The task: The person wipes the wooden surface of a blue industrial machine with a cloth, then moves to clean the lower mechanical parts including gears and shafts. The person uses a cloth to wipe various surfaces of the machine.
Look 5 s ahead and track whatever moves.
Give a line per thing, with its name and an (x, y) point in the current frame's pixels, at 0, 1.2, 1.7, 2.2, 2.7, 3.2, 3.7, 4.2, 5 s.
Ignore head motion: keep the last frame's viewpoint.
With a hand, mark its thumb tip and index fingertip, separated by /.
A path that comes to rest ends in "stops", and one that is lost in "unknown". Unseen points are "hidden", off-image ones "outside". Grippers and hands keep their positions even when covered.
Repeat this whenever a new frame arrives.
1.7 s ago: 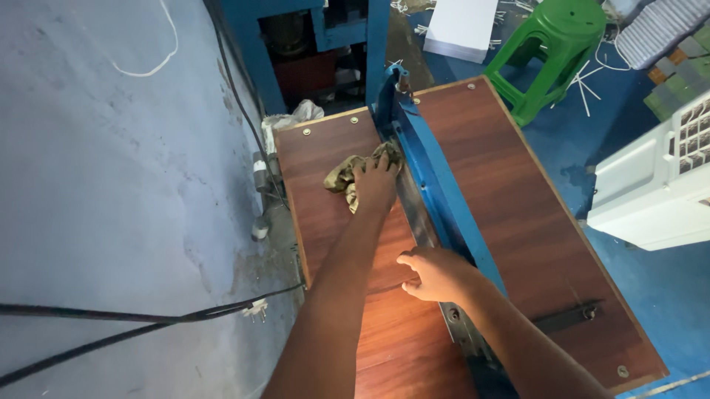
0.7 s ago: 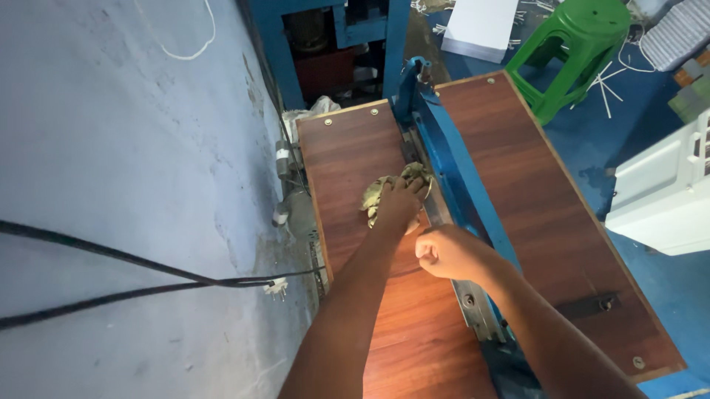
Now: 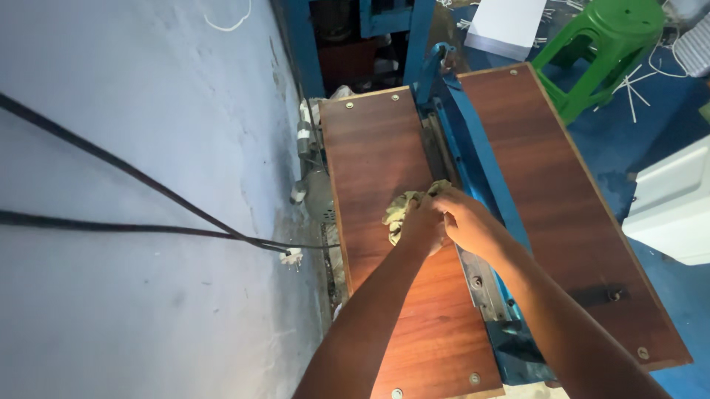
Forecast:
olive-yellow cleaning cloth: (408, 207) (437, 281) (439, 300) (418, 223) (423, 153) (430, 160) (421, 162) (412, 171) (414, 197)
left hand: (442, 229)/(448, 213) (469, 314)/(482, 282) (478, 328)/(491, 303) (405, 209)/(409, 196) (418, 142)/(411, 126) (436, 145)/(424, 116) (444, 165)/(435, 131) (453, 180)/(443, 150) (461, 212)/(461, 195)
right hand: (446, 213)/(431, 204) (443, 228)/(430, 212) (442, 227)/(430, 212) (442, 213)/(434, 199) (441, 215)/(428, 192) (442, 217)/(427, 193) (447, 209)/(432, 189) (457, 195)/(443, 176) (444, 199)/(442, 176)

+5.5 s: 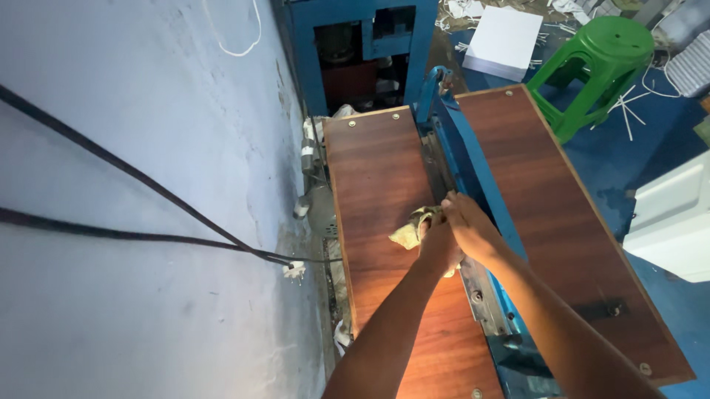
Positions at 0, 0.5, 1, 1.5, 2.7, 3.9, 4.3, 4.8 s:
olive-yellow cleaning cloth: (419, 227) (428, 247) (442, 288) (450, 310) (423, 365) outside outside outside
left hand: (464, 246)/(467, 224) (478, 268)/(473, 244) (485, 324)/(482, 279) (490, 352)/(492, 307) (461, 398)/(464, 356) outside outside outside
right hand: (448, 206)/(447, 197) (453, 208)/(450, 200) (452, 219)/(448, 208) (443, 245)/(447, 230) (460, 360)/(454, 325) outside outside outside/(491, 398)

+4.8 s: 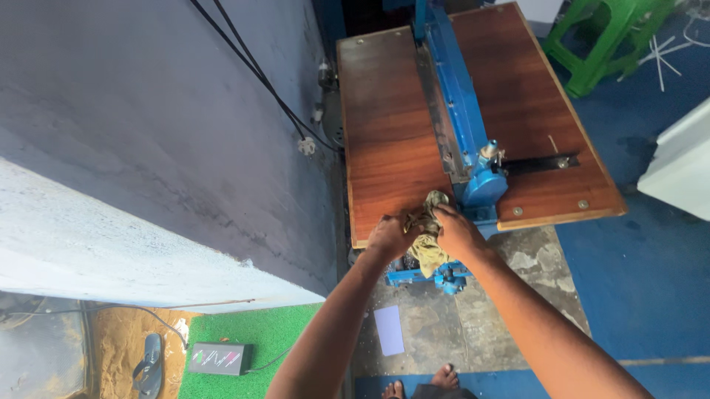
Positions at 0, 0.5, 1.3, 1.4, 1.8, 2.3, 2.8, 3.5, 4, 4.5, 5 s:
olive-yellow cleaning cloth: (428, 235) (433, 244) (430, 255) (429, 258) (430, 258) (428, 254) (469, 257) (478, 259) (468, 257) (461, 254) (441, 260)
left hand: (424, 228)/(410, 212) (413, 243)/(407, 226) (406, 267)/(413, 247) (405, 269)/(414, 251) (410, 264)/(419, 254) (408, 260)/(409, 256) (401, 257)/(408, 257) (397, 265)/(409, 262) (395, 266)/(407, 264) (373, 264)/(368, 257) (406, 265)/(404, 243)
right hand: (445, 229)/(436, 208) (433, 237)/(440, 216) (434, 257)/(440, 240) (433, 259)/(438, 242) (409, 271)/(435, 245) (427, 258)/(434, 256) (474, 258)/(480, 258) (462, 262)/(494, 258) (461, 261)/(477, 255) (464, 261)/(474, 249) (432, 265)/(442, 259)

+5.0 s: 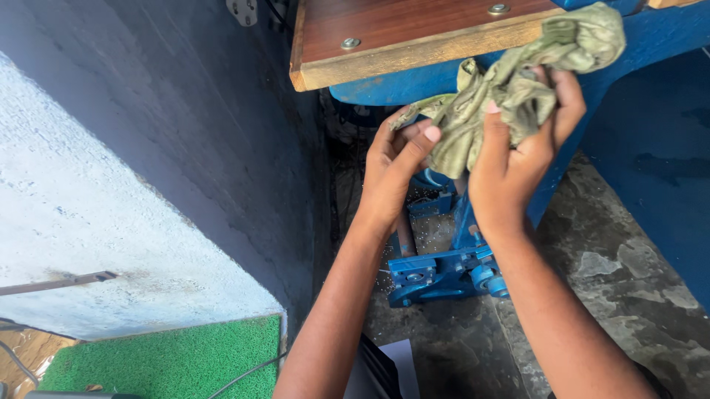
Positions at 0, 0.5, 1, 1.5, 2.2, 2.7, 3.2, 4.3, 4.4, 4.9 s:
olive-yellow cleaning cloth: (513, 94) (378, 111) (395, 98) (465, 93) (578, 92) (597, 94) (585, 127) (582, 146) (576, 154) (553, 197)
left hand: (427, 131)/(418, 107) (373, 130)/(384, 111) (351, 107)/(357, 94) (398, 100)/(421, 103) (405, 99)/(431, 102) (484, 106)/(470, 102) (510, 123)/(481, 114) (515, 128)/(486, 124) (516, 129)/(488, 123) (516, 130)/(490, 130)
right hand: (490, 110)/(516, 80) (381, 151)/(391, 112) (405, 136)/(408, 100) (473, 119)/(482, 89) (596, 94)/(614, 57) (603, 93)/(634, 70) (593, 136)/(624, 105) (578, 132)/(615, 118) (566, 143)/(601, 127) (539, 187)/(575, 170)

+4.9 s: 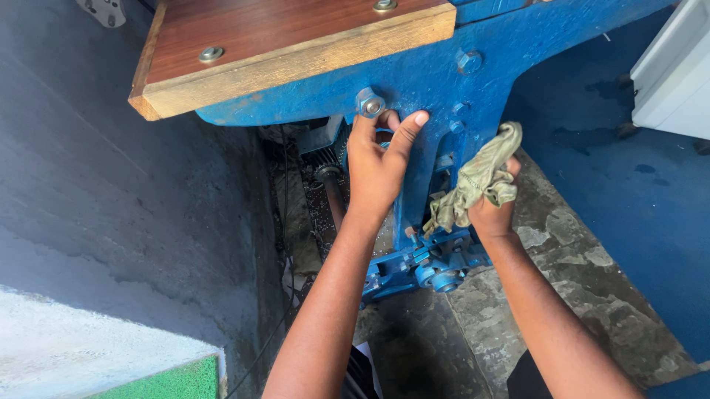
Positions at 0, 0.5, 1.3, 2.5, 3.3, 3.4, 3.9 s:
olive-yellow cleaning cloth: (479, 180) (466, 221) (465, 226) (463, 203) (451, 144) (450, 149) (424, 188)
left hand: (422, 121)/(399, 122) (424, 122)/(401, 127) (418, 144)/(395, 117) (401, 204)/(389, 191) (403, 203)/(396, 190) (403, 204)/(397, 191) (390, 197)/(401, 190)
right hand: (465, 171)/(495, 151) (465, 215)/(482, 198) (468, 224)/(476, 209) (467, 200)/(483, 180) (422, 174)/(460, 142) (414, 177)/(453, 147) (401, 211)/(422, 181)

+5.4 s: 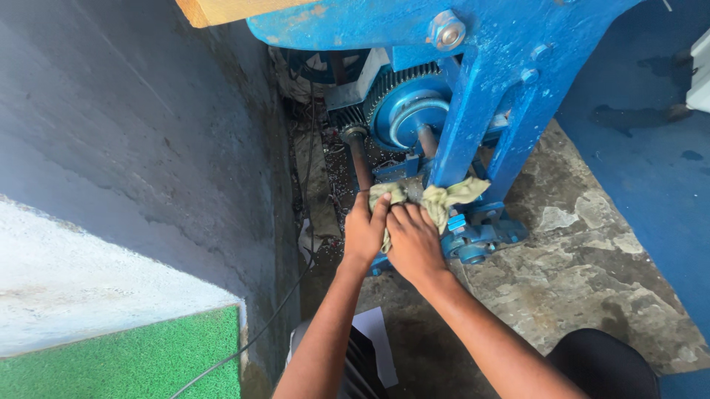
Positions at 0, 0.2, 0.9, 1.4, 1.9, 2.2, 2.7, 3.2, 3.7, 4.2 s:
olive-yellow cleaning cloth: (427, 203) (402, 220) (403, 231) (411, 232) (405, 241) (402, 242) (384, 235) (384, 242) (392, 247) (389, 256)
left hand: (386, 197)/(374, 193) (378, 208)/(362, 211) (364, 230)/(355, 215) (414, 251)/(399, 225) (404, 233)/(396, 219) (392, 233)/(388, 223) (373, 241)/(365, 231) (371, 258)/(367, 240) (391, 267)/(386, 246) (385, 278)/(374, 266)
right hand: (394, 233)/(389, 211) (387, 248)/(378, 218) (377, 267)/(370, 225) (411, 266)/(408, 227) (405, 258)/(405, 212) (398, 255)/(395, 213) (382, 256)/(367, 221) (390, 269)/(376, 236) (404, 272)/(400, 253) (396, 274)/(387, 263)

